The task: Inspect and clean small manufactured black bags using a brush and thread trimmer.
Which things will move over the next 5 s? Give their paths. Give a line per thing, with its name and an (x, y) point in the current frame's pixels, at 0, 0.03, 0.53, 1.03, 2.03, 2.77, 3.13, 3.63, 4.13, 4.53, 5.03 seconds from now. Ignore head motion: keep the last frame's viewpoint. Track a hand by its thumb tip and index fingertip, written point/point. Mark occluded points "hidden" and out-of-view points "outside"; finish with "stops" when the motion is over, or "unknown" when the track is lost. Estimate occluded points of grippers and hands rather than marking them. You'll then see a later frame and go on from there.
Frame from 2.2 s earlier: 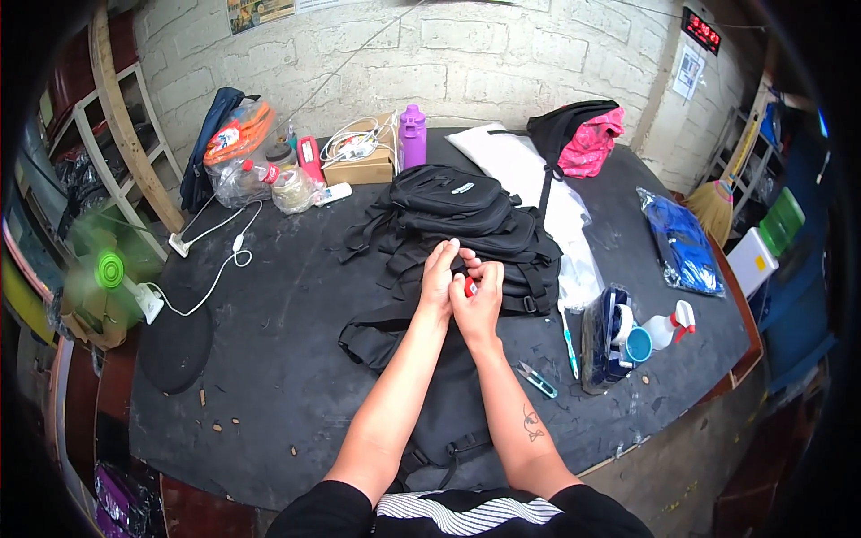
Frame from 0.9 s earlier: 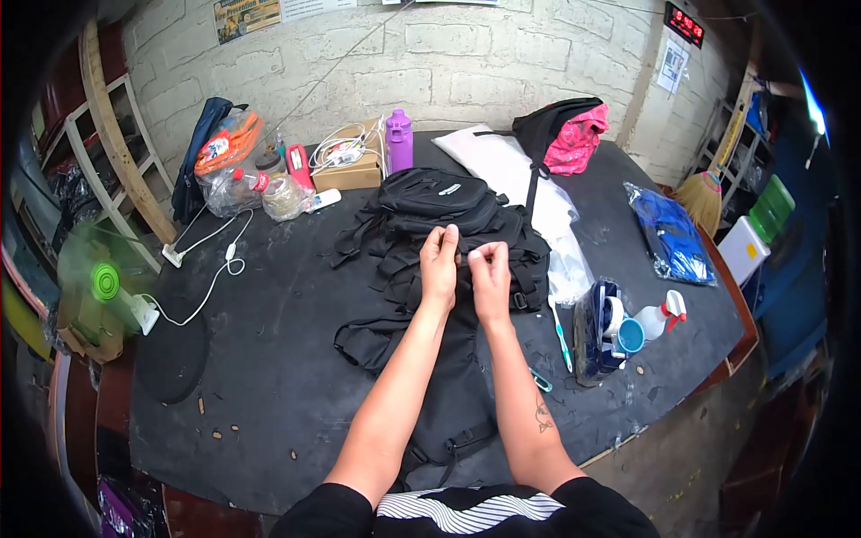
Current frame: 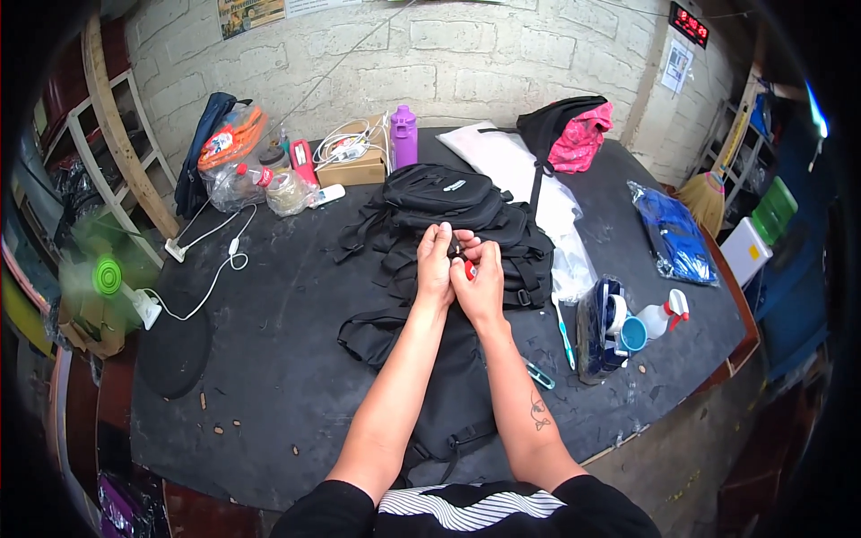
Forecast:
black Yamaha leg bag: (453, 381) (453, 382) (435, 371) (409, 338) (385, 340) (406, 335) (398, 339) (406, 336) (401, 332) stops
red lighter: (470, 270) (471, 270) (532, 284) (477, 332) (524, 327) stops
left hand: (444, 225)/(451, 234) (443, 225)/(451, 234) (430, 315)/(425, 270) (392, 214)/(374, 176) (401, 398)/(400, 370) (435, 391)/(434, 385) (406, 398)/(403, 393) (423, 398)/(422, 394) (430, 394)/(431, 393) (431, 395)/(433, 391) (417, 379)/(417, 390)
right hand: (459, 260)/(474, 256) (458, 259)/(473, 255) (512, 289)/(518, 293) (458, 342)/(463, 317) (448, 391)/(436, 362) (450, 399)/(434, 383) (573, 224)/(565, 215) (600, 232)/(606, 231) (443, 396)/(434, 382) (442, 405)/(422, 366) (450, 394)/(434, 350)

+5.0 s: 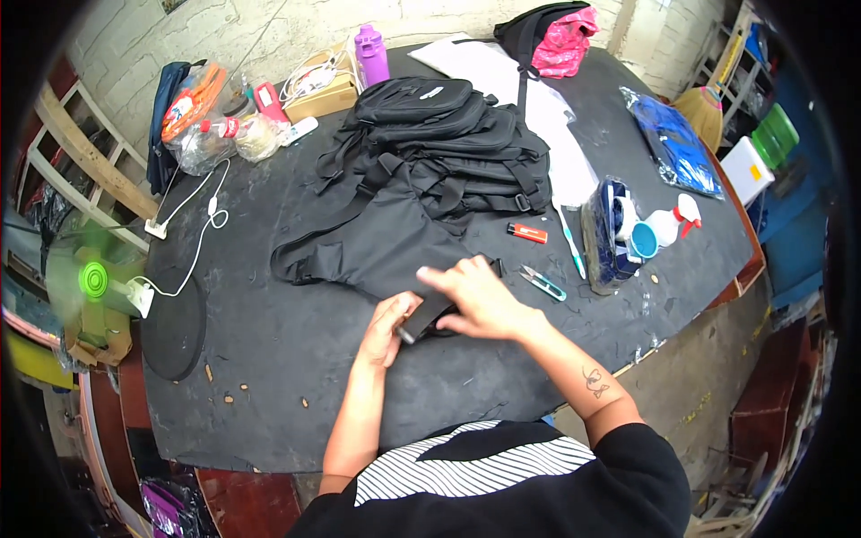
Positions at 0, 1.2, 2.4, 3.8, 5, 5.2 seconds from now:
black Yamaha leg bag: (393, 252) (382, 255) (381, 253) (374, 249) stops
red lighter: (527, 233) (511, 225) (477, 245) (475, 242) (471, 219) (469, 217)
left hand: (419, 303)/(421, 315) (464, 243)/(462, 245) (442, 202)/(459, 211) (437, 199)/(442, 213) (441, 172)/(438, 188) (438, 171)/(437, 187)
right hand: (457, 316)/(433, 268) (505, 234)/(511, 231) (463, 231)/(471, 229) (457, 229)/(478, 215) (453, 209)/(469, 204) (452, 207)/(468, 204)

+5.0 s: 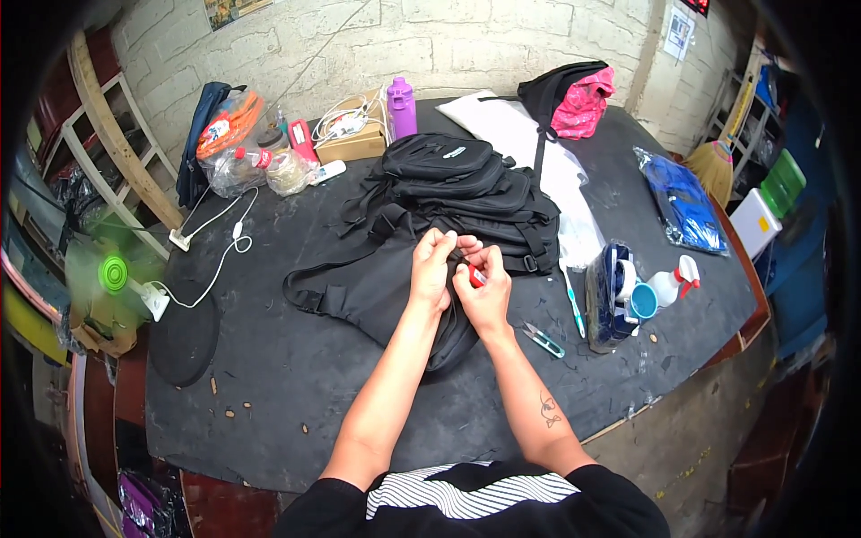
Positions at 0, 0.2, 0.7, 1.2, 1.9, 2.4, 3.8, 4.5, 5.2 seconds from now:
black Yamaha leg bag: (390, 296) (385, 294) (385, 299) (382, 303) (386, 293) (379, 291) (381, 300) (399, 313) (390, 300)
red lighter: (476, 277) (475, 275) (470, 284) (466, 289) (477, 264) (470, 251) (465, 283) (543, 300) (556, 308)
left hand: (452, 232)/(448, 246) (449, 231)/(447, 246) (444, 244)/(439, 260) (442, 247)/(438, 262) (452, 223)/(450, 235) (442, 208)/(439, 222) (445, 242)/(439, 257) (333, 326)/(328, 324) (378, 319)/(344, 307)
right hand: (461, 267)/(476, 264) (460, 265)/(475, 263) (456, 275)/(472, 272) (453, 280)/(468, 275) (458, 254)/(475, 253) (451, 241)/(468, 238) (451, 274)/(467, 271) (526, 301)/(529, 293) (425, 352)/(431, 315)

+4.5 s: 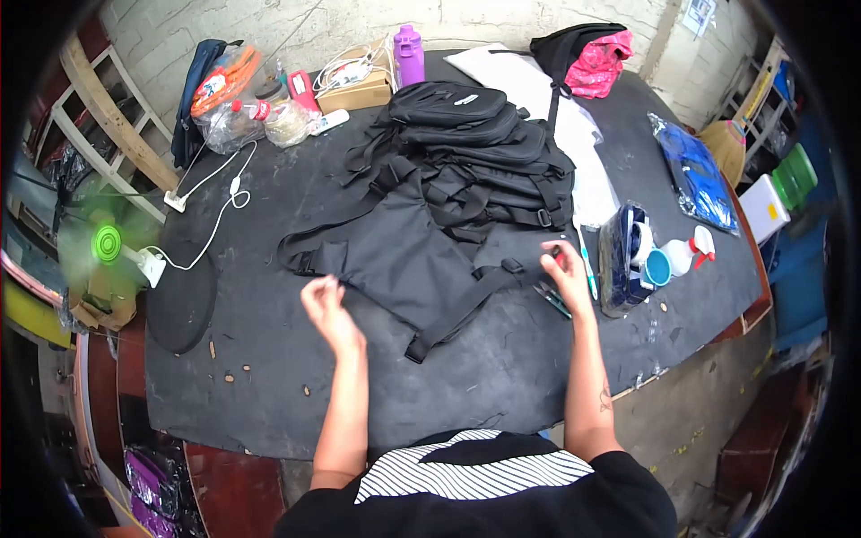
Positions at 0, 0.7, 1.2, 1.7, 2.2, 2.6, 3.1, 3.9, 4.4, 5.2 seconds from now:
black Yamaha leg bag: (408, 265) (398, 252) (444, 257) (425, 272) (432, 285) (438, 273) (439, 274) (449, 275) (449, 272) (443, 281)
left hand: (337, 280)/(332, 277) (385, 272)/(348, 259) (354, 237)/(378, 233) (381, 241)/(372, 230) (331, 249)/(355, 232) (351, 267)/(364, 229) (368, 200)/(366, 189) (453, 149)/(447, 169) (394, 266)/(402, 236) (394, 260)/(404, 255)
right hand: (540, 258)/(543, 249) (435, 307)/(442, 268) (503, 229)/(481, 201) (489, 230)/(470, 218) (519, 212)/(490, 195) (497, 189)/(508, 165) (488, 197)/(499, 164) (492, 189)/(504, 158) (495, 185)/(500, 178) (510, 265)/(512, 253)

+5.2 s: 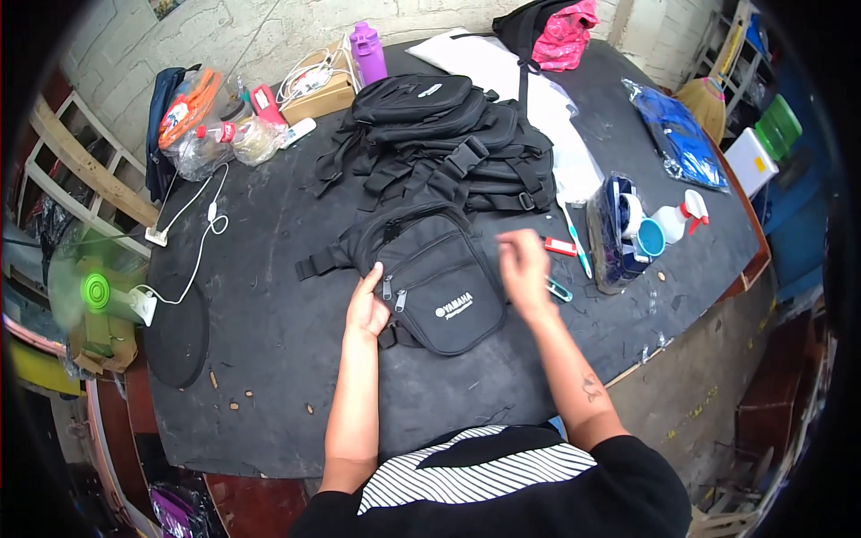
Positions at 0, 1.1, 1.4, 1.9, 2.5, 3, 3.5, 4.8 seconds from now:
black Yamaha leg bag: (430, 278) (425, 275) (426, 278) (428, 277) (428, 276) (433, 288) (435, 297) (340, 332)
teal thread snips: (558, 289) (503, 276) (516, 287) (569, 283) stops
left hand: (377, 264)/(388, 258) (487, 319)/(464, 250) (487, 318)/(463, 251) (363, 266)/(337, 264) (375, 266)/(347, 263) (469, 239)/(463, 233) (453, 231)/(444, 223) (238, 327)/(251, 305)
right hand: (497, 254)/(498, 242) (519, 269)/(509, 262) (537, 285)/(527, 278) (489, 285)/(490, 246) (414, 326)/(420, 325) (474, 275)/(495, 270) (497, 307)/(510, 300) (371, 235)/(360, 231)

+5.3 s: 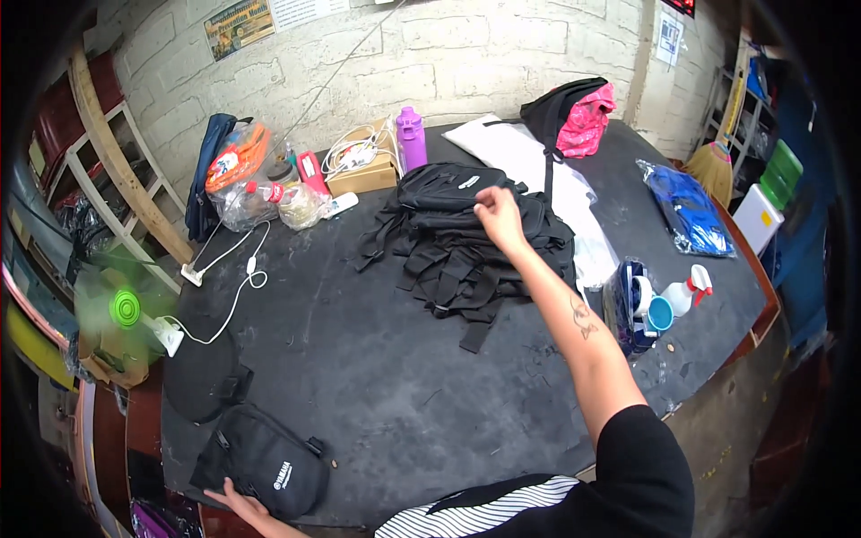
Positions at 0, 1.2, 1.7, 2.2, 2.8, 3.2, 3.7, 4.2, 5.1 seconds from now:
black Yamaha leg bag: (452, 188) (440, 297) (438, 306) (427, 317) (427, 325) (438, 320) (445, 332) (450, 336) (421, 304)
teal and white toothbrush: (590, 321) (590, 321) (590, 321) (590, 321) (584, 302) (482, 367) (506, 305) (502, 274) (482, 365)
left hand: (221, 478)/(206, 484) (430, 326)/(429, 305) (425, 318)/(429, 301) (414, 327)/(413, 308) (406, 328)/(410, 311) (427, 362)/(432, 323) (430, 374)/(438, 331) (429, 379)/(434, 333) (405, 345)/(409, 300)
right hand: (472, 211)/(478, 198) (443, 339)/(455, 334) (467, 326)/(472, 326) (481, 317)/(488, 315) (588, 306)/(593, 304) (512, 341)/(515, 344) (510, 312)/(513, 309) (488, 291)/(494, 294) (500, 347)/(505, 348)

